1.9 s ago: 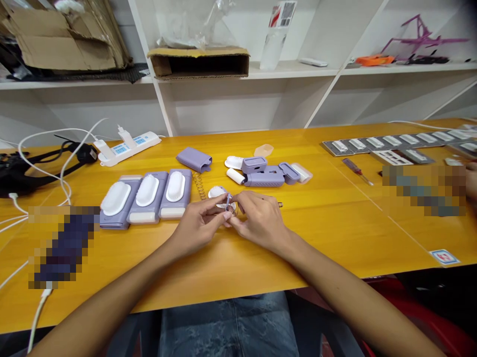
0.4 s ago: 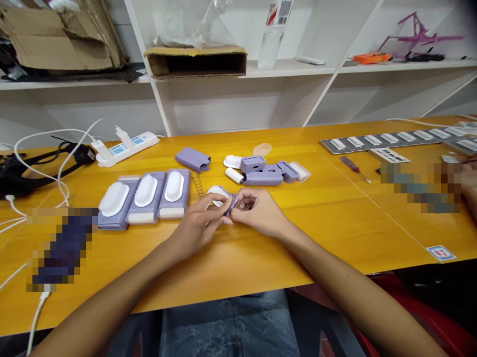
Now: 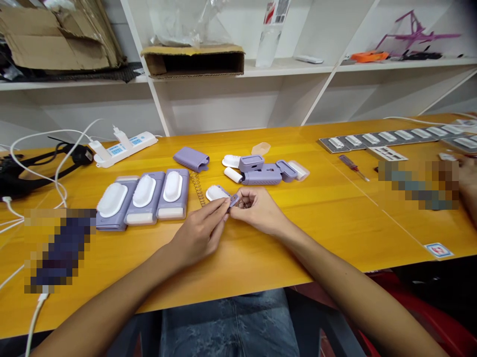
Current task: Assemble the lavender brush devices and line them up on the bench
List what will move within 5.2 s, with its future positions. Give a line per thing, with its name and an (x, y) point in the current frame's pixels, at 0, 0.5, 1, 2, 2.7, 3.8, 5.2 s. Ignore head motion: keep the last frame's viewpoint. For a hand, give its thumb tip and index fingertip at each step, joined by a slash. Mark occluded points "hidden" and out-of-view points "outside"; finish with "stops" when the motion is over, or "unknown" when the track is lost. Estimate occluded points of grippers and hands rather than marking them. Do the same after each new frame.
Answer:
small lavender plate with white fitting: (234, 201) (233, 202) (229, 200) (224, 196) stops
left hand: (223, 218)/(237, 203) (223, 219)/(236, 201) (218, 212)/(230, 200) (217, 207)/(226, 195) (217, 208)/(224, 197) (217, 208)/(227, 198) (220, 212)/(233, 191)
right hand: (229, 210)/(236, 208) (228, 211)/(234, 210) (223, 211)/(224, 211) (218, 202)/(224, 212) (215, 206)/(225, 213) (215, 205)/(226, 209) (222, 198)/(228, 204)

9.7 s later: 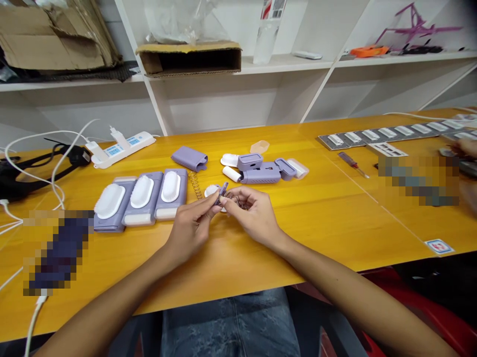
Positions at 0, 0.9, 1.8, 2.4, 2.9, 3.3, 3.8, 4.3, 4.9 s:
left hand: (218, 208)/(228, 191) (222, 212)/(224, 182) (220, 214)/(228, 190) stops

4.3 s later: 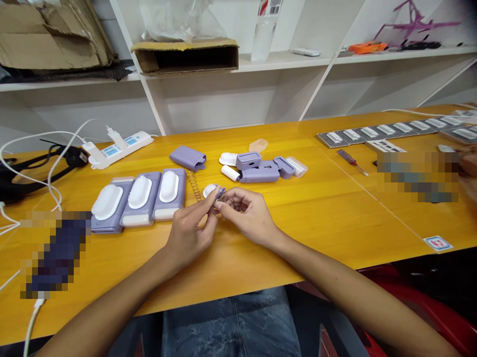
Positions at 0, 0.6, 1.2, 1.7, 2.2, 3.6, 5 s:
small lavender plate with white fitting: (219, 196) (220, 196) (221, 196) (219, 195) (222, 194) (222, 201) (215, 209)
left hand: (211, 211)/(225, 187) (213, 210)/(225, 189) (213, 210)/(226, 190) (214, 212)/(224, 184) (217, 213)/(227, 187) (223, 215)/(229, 183) (219, 215)/(228, 207)
right hand: (214, 204)/(222, 207) (215, 206)/(220, 207) (215, 206)/(221, 209) (217, 204)/(217, 204) (218, 203)/(215, 202) (226, 207)/(228, 213) (223, 220)/(217, 210)

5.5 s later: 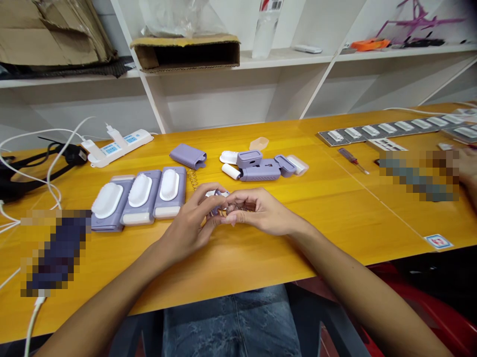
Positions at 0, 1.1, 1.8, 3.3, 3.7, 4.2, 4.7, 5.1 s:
small lavender plate with white fitting: (216, 209) (217, 211) (218, 208) (221, 205) (221, 204) (221, 200) stops
metal coil spring: (236, 207) (244, 214) (246, 208) (237, 206) (236, 207) stops
left hand: (217, 214)/(230, 209) (223, 218)/(226, 222) (226, 217)/(224, 213) (226, 209)/(226, 215) (226, 209)/(227, 216) (224, 212)/(229, 215) stops
right hand: (224, 221)/(220, 212) (236, 231)/(227, 225) (227, 216)/(226, 212) (229, 216)/(223, 204) (228, 215)/(225, 208) (230, 211)/(229, 209) (230, 215)/(222, 198) (230, 211)/(224, 199)

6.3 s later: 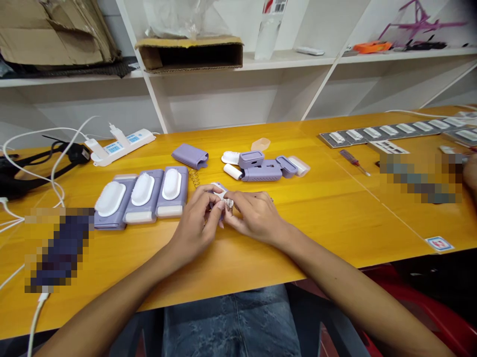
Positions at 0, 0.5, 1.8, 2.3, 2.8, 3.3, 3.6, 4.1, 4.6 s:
metal coil spring: (230, 206) (232, 202) (232, 206) (230, 206) (232, 204) (235, 203) (237, 203) (238, 201) (234, 205)
left hand: (223, 203)/(225, 215) (227, 209)/(226, 191) (224, 210)/(230, 193) (223, 207)/(225, 199) (226, 209)/(224, 199) (229, 211)/(227, 201) (228, 210)/(233, 196) (218, 201)/(228, 198) (225, 208)/(225, 214)

